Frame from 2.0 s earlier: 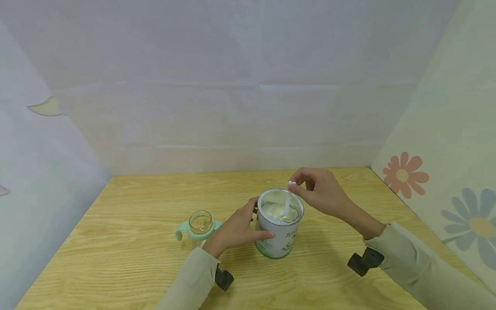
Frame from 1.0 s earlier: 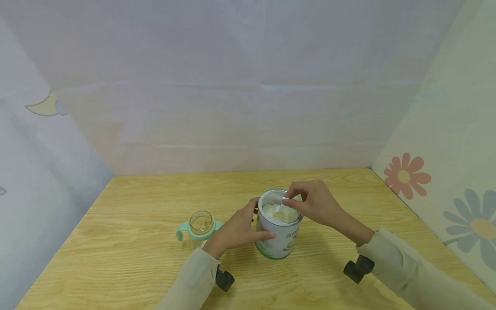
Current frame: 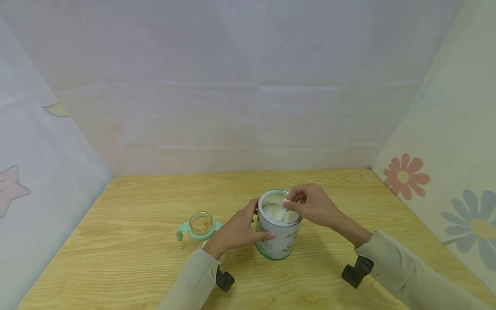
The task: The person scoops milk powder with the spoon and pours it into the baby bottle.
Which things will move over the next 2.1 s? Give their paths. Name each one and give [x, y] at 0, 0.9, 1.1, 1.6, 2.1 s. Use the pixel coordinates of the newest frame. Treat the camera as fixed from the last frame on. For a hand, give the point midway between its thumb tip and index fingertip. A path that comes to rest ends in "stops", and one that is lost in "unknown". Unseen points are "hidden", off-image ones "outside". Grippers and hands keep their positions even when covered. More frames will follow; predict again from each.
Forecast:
white plastic measuring spoon: [284, 211] [286, 205] [286, 205] [286, 204] [287, 200]
right hand: [291, 208] [293, 196] [293, 195] [294, 192] [297, 185]

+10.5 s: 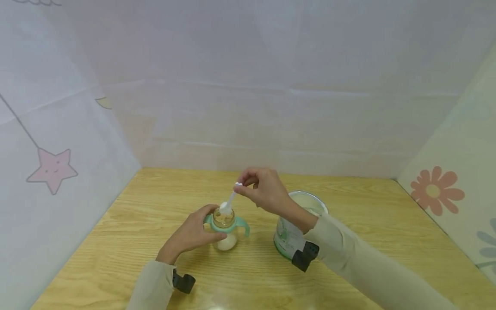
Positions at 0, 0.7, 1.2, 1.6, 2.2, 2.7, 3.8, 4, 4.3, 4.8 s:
white plastic measuring spoon: [231, 199] [230, 205] [232, 208] [232, 209] [231, 218] [230, 213] stops
right hand: [241, 189] [242, 200] [244, 205] [244, 209] [244, 218] [243, 216] [245, 209] [244, 212] [245, 211] [244, 215]

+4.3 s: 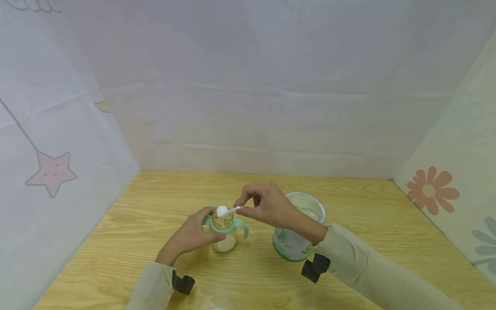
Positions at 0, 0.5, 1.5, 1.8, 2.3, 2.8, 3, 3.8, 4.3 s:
white plastic measuring spoon: [229, 211] [228, 213] [230, 217] [229, 213] [231, 208] [235, 203] [235, 203] [245, 201] [260, 199]
left hand: [228, 225] [228, 225] [228, 225] [229, 225] [228, 223] [230, 220] [230, 219] [235, 213] [243, 213]
right hand: [242, 212] [241, 215] [242, 217] [242, 214] [243, 206] [247, 200] [247, 199] [255, 194] [270, 190]

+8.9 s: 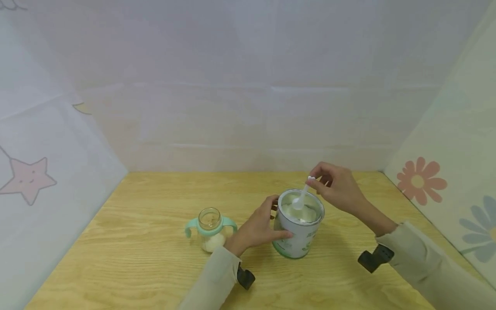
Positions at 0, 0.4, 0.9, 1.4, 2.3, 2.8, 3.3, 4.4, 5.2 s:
white plastic measuring spoon: [303, 195] [304, 196] [305, 202] [305, 205] [311, 211] [311, 207] [313, 201] [304, 211] [309, 207]
right hand: [315, 183] [316, 187] [317, 201] [317, 204] [318, 206] [320, 196] [320, 189] [311, 207] [316, 198]

